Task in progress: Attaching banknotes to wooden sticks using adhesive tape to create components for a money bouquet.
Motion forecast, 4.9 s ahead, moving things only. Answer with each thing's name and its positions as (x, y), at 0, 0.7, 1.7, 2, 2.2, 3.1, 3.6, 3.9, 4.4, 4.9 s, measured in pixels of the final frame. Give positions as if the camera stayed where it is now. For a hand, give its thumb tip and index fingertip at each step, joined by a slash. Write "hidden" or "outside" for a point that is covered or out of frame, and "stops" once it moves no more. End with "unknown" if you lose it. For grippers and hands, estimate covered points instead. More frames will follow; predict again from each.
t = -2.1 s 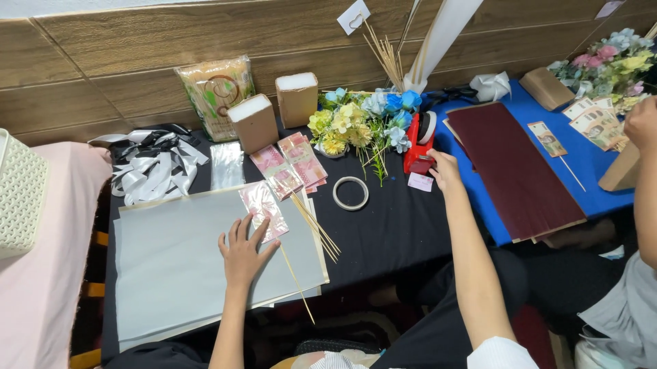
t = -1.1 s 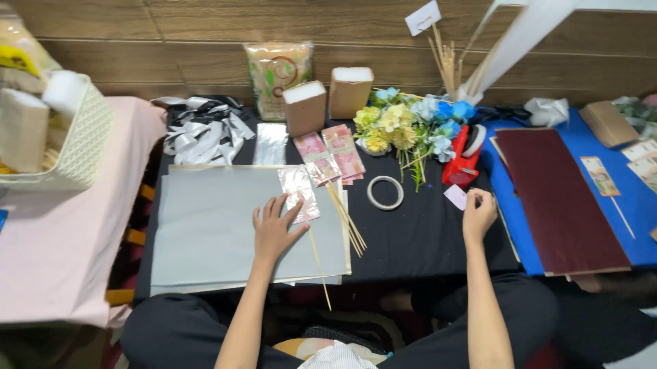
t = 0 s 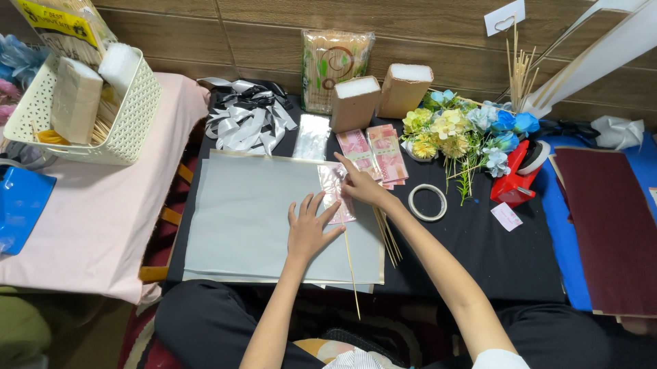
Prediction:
right hand: (344, 189)/(334, 156) (335, 190)/(325, 155) (340, 189)/(332, 157) (341, 192)/(329, 160) (350, 189)/(341, 158) (519, 175)/(515, 178) (522, 183)/(516, 184) (515, 187)/(510, 189) (514, 206)/(511, 206) (399, 210)/(395, 204)

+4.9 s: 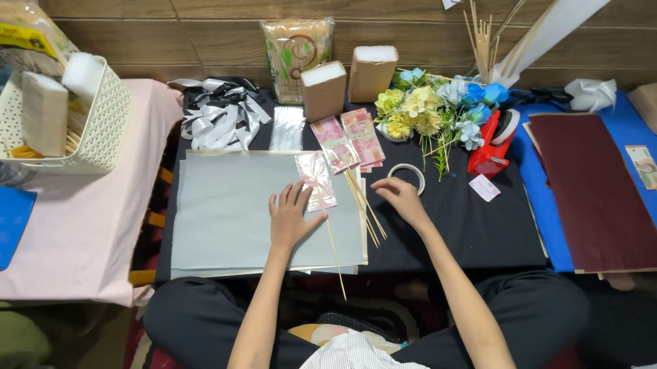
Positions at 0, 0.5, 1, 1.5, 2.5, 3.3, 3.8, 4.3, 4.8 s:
pink banknote on a wooden stick: (316, 181) (316, 181) (316, 181) (316, 181) (316, 181) (317, 181) (304, 181) (335, 148) (339, 146)
left hand: (330, 214)/(312, 189) (329, 216)/(312, 189) (329, 216)/(312, 190) (328, 215)/(311, 190) (328, 216)/(312, 190) (303, 203)/(298, 179) (291, 200)/(282, 178) (293, 200)/(286, 178) (295, 199)/(291, 179)
right hand: (379, 192)/(374, 187) (331, 200)/(314, 177) (326, 199)/(310, 174) (320, 202)/(306, 169) (322, 200)/(313, 166) (344, 293)/(355, 297) (357, 287)/(358, 300) (384, 245)/(379, 259) (387, 236)/(388, 248)

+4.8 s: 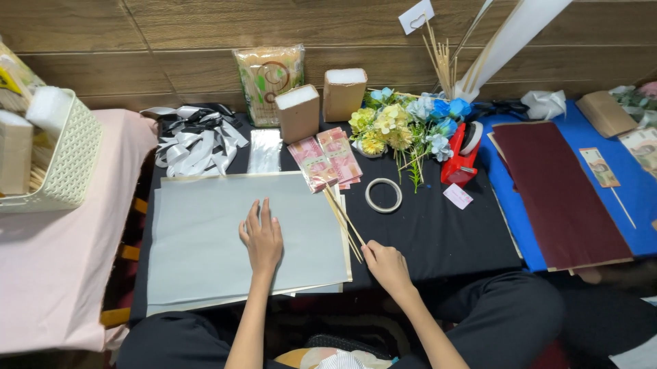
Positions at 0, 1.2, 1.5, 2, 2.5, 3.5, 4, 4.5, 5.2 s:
pink banknote in a clear sleeve: (340, 155) (347, 156) (331, 163) (307, 207) (297, 208) (290, 210) stops
left hand: (274, 219)/(269, 200) (288, 219)/(275, 207) (289, 219)/(276, 207) (289, 220)/(276, 208) (298, 225)/(290, 210) (289, 235)/(286, 215) stops
right hand: (367, 249)/(369, 261) (367, 171)/(368, 166) (354, 176)/(350, 172) (323, 195)/(320, 187) (309, 228)/(303, 215) (433, 91)/(435, 72) (433, 72)/(437, 47) (441, 71)/(444, 47) (468, 30)/(462, 5)

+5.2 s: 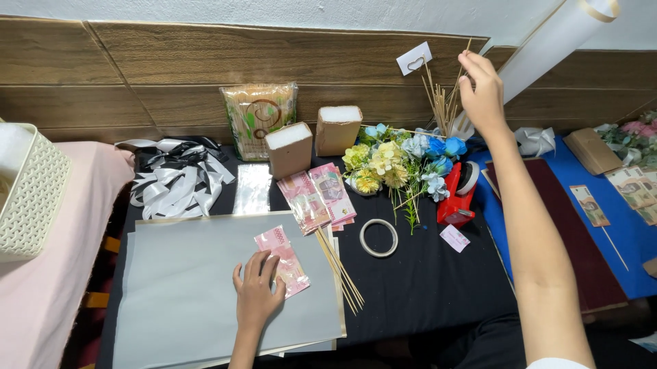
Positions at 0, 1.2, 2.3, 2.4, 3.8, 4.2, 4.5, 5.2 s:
pink banknote in a clear sleeve: (282, 261) (282, 261) (282, 261) (282, 261) (277, 247) stops
thin wooden stick: (456, 87) (373, 205) (305, 279) (306, 284) (307, 298) stops
left hand: (279, 281)/(275, 258) (281, 271)/(277, 253) (281, 264)/(274, 251) (282, 264)/(274, 250) (279, 265)/(273, 248) stops
right hand: (466, 79)/(460, 55) (391, 225)/(393, 199) (308, 292)/(305, 284) (309, 300)/(304, 292) (301, 297)/(296, 283) (303, 303)/(299, 289) (302, 300)/(297, 285) (303, 297)/(295, 282)

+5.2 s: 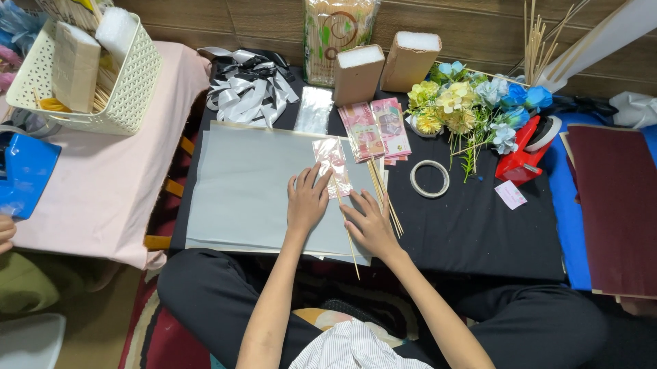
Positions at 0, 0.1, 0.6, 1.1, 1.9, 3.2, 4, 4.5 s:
left hand: (325, 188)/(332, 171) (325, 188)/(332, 171) (325, 188)/(332, 172) (325, 189)/(335, 173) (342, 194)/(335, 175) stops
right hand: (346, 222)/(341, 207) (345, 222)/(341, 207) (345, 223)/(341, 207) (345, 223)/(342, 207) (346, 223)/(343, 208) (535, 154)/(531, 156) (532, 183)/(530, 184) (402, 171)/(397, 160)

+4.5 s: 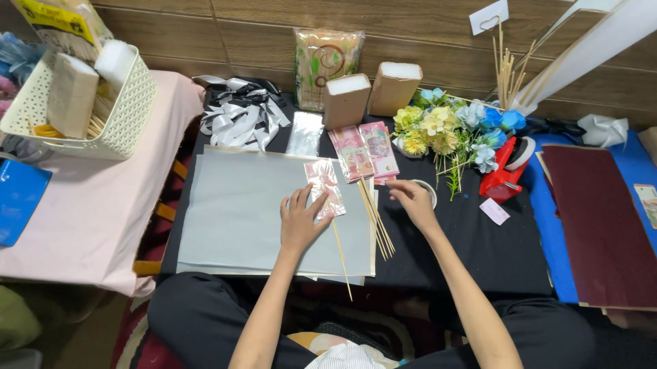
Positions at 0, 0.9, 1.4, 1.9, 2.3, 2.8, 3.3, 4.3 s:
right hand: (393, 193)/(388, 183) (328, 185)/(315, 152) (321, 187)/(310, 154) (325, 187)/(318, 151) (329, 192)/(316, 158) (458, 185)/(460, 170) (507, 177)/(508, 179) (504, 203)/(503, 202)

